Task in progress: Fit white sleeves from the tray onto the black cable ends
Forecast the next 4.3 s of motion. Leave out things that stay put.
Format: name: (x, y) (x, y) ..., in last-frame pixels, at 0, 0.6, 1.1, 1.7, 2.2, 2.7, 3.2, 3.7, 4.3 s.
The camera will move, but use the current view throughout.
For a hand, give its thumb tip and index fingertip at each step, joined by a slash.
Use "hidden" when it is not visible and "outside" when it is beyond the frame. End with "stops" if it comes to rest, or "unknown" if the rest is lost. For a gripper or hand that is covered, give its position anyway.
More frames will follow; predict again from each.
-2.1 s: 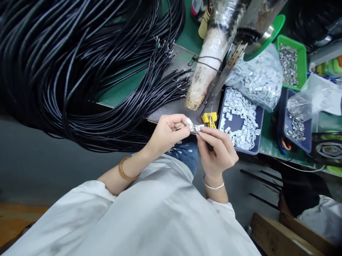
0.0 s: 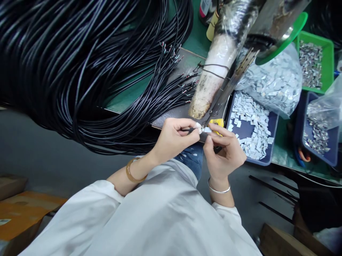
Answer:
black cable: hidden hidden hidden (149, 110) (137, 113) (179, 142) (187, 146) (183, 142) (184, 149)
small white sleeve: hidden hidden hidden hidden (243, 125) (244, 134) (204, 142) (209, 139) (199, 145)
thin solder wire: hidden hidden (245, 128) hidden hidden (246, 127) (229, 107) (228, 111) (224, 105)
left hand: (200, 131)/(202, 135) (200, 132)/(201, 136) (183, 127)/(185, 122) (153, 104)/(157, 104) (152, 117)/(155, 111) (196, 142)/(190, 141) (207, 151)/(198, 149) (201, 143)/(193, 143) (205, 158)/(196, 157)
right hand: (206, 137)/(208, 138) (206, 140)/(208, 141) (248, 136)/(252, 134) (246, 126)/(248, 130) (242, 126)/(244, 130) (244, 133)/(244, 140) (204, 145)/(203, 146) (208, 146)/(206, 144) (198, 150)/(197, 149)

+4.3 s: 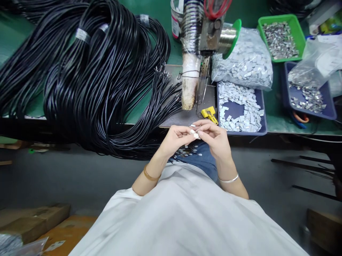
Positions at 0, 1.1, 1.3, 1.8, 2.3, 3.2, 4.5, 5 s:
black cable: (185, 134) (184, 119) (183, 119) (183, 120) (184, 120) (190, 142) hidden hidden
black cable: hidden hidden hidden hidden hidden hidden (190, 141) (183, 128)
small white sleeve: (196, 129) (199, 115) (199, 113) (199, 116) (199, 116) (203, 139) hidden hidden
small white sleeve: hidden hidden hidden hidden hidden hidden (230, 107) (205, 123)
thin solder wire: (204, 95) (211, 95) (209, 95) (208, 93) (209, 93) (250, 113) (230, 103) (207, 102)
left hand: (201, 135)/(196, 138) (199, 116)/(195, 121) (198, 115)/(196, 119) (197, 118)/(196, 121) (196, 118)/(196, 123) (198, 141)/(200, 142) (202, 143)/(203, 146) (198, 127)/(194, 126)
right hand: (196, 132)/(196, 132) (202, 123)/(201, 123) (201, 121)/(200, 122) (202, 122)/(200, 122) (201, 122)/(200, 122) (265, 127)/(265, 122) (232, 108)/(234, 110) (208, 125)/(210, 127)

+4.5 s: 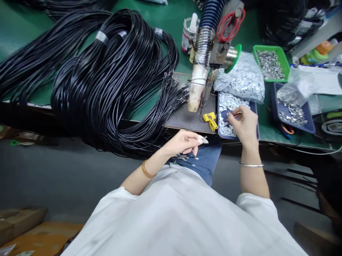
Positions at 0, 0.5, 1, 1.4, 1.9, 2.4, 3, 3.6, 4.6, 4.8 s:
black cable: (192, 141) (187, 128) (190, 132) (190, 134) (189, 134) (186, 128) (187, 124) (188, 120) stops
small white sleeve: (229, 114) (208, 125) (200, 128) (201, 129) (201, 129) (209, 120) (203, 121) (202, 117) stops
thin solder wire: (229, 110) (211, 106) (210, 100) (209, 101) (210, 101) (209, 104) (209, 104) (209, 101) (220, 109) (212, 102)
left hand: (204, 142)/(204, 146) (201, 127)/(197, 127) (204, 131)/(200, 137) (203, 133)/(197, 140) (204, 136)/(199, 140) (197, 129)/(198, 128) (201, 123)/(198, 126) (200, 118)/(198, 123) (200, 122)/(199, 124) (199, 121)/(199, 124)
right hand: (230, 115)/(232, 117) (210, 127)/(211, 129) (201, 130)/(201, 130) (201, 133)/(201, 132) (201, 134)/(200, 133) (216, 124)/(212, 124) (206, 127)/(205, 127) (204, 123)/(203, 124) (236, 118)/(237, 116) (219, 120)/(220, 118)

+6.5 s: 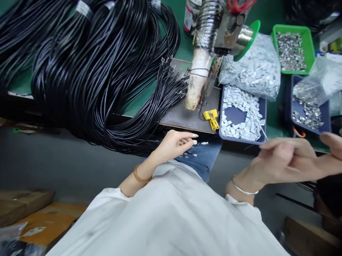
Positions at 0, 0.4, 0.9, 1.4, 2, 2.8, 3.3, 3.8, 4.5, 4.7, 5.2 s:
black cable: hidden (169, 104) (156, 109) (187, 126) (187, 130) (185, 123) (185, 121) (186, 117) (186, 120) (186, 119) (190, 132)
small white sleeve: hidden (233, 124) (238, 122) (202, 123) (199, 125) (200, 125) (201, 121) (203, 115) (202, 118) (203, 116) (204, 133)
thin solder wire: (262, 129) (228, 118) (226, 113) (213, 98) (210, 96) (210, 102) (212, 97) (211, 96) (211, 97) (218, 102) (245, 118)
left hand: (195, 142)/(198, 140) (174, 102)/(174, 102) (162, 109)/(163, 102) (202, 130)/(197, 129) (203, 133)/(197, 136) (200, 127)/(196, 127) (199, 122)/(198, 124) (198, 118)/(198, 119) (197, 121)/(198, 122) (197, 120)/(199, 121) (198, 135)/(200, 137)
right hand: (285, 132)/(292, 121) (233, 125)/(236, 128) (247, 121)/(248, 126) (204, 126)/(202, 127) (201, 129)/(199, 129) (204, 132)/(202, 131) (202, 129)/(202, 131) (203, 124)/(202, 126) (203, 123)/(202, 124) (203, 122)/(201, 123) (259, 137)/(255, 134)

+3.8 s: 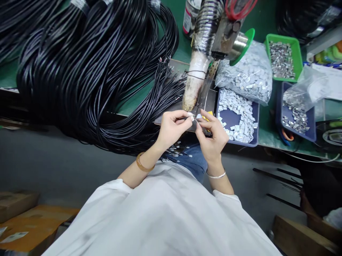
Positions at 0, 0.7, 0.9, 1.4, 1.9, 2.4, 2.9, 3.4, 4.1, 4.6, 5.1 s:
black cable: (182, 118) (182, 121) (182, 120) (186, 133) hidden hidden hidden hidden hidden hidden hidden
black cable: hidden hidden hidden hidden (179, 116) (183, 135) (181, 127) (184, 130) (183, 129) (181, 125) (182, 121)
small white sleeve: (199, 117) (198, 120) (198, 118) (199, 134) hidden hidden hidden hidden hidden hidden hidden
small white sleeve: hidden hidden hidden hidden hidden (232, 124) (214, 126) (203, 126) (197, 127) (196, 122) (198, 118)
thin solder wire: (207, 98) (206, 100) (214, 104) (238, 121) (229, 115) (222, 110) (216, 105) (210, 100) (208, 103) (209, 100) (209, 98)
left hand: (193, 119)/(194, 120) (193, 122)/(194, 123) (193, 121)/(195, 122) (194, 136)/(196, 138) (181, 117)/(182, 118) (193, 137)/(196, 135) (196, 128)/(193, 129) (198, 134)/(196, 132) (197, 133)/(193, 133) (196, 123)/(193, 126) (195, 120)/(194, 122)
right hand: (198, 126)/(197, 127) (199, 124)/(197, 125) (199, 123)/(197, 124) (251, 139)/(247, 137) (233, 129)/(234, 132) (232, 124)/(237, 128) (218, 126)/(222, 130) (205, 128)/(206, 129) (204, 130)/(203, 131) (198, 131)/(196, 131) (199, 126)/(197, 126)

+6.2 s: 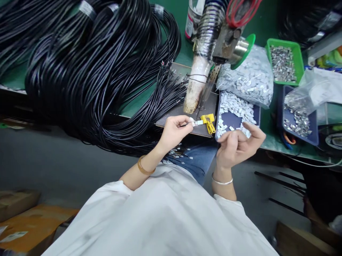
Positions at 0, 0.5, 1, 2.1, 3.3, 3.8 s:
thin solder wire: (218, 117) (212, 102) (216, 106) (214, 102) stops
right hand: (233, 132)/(239, 126) (199, 127)/(199, 125) (202, 131)/(203, 131) (198, 131)/(199, 132) (228, 124)/(228, 127) (224, 124)/(225, 126)

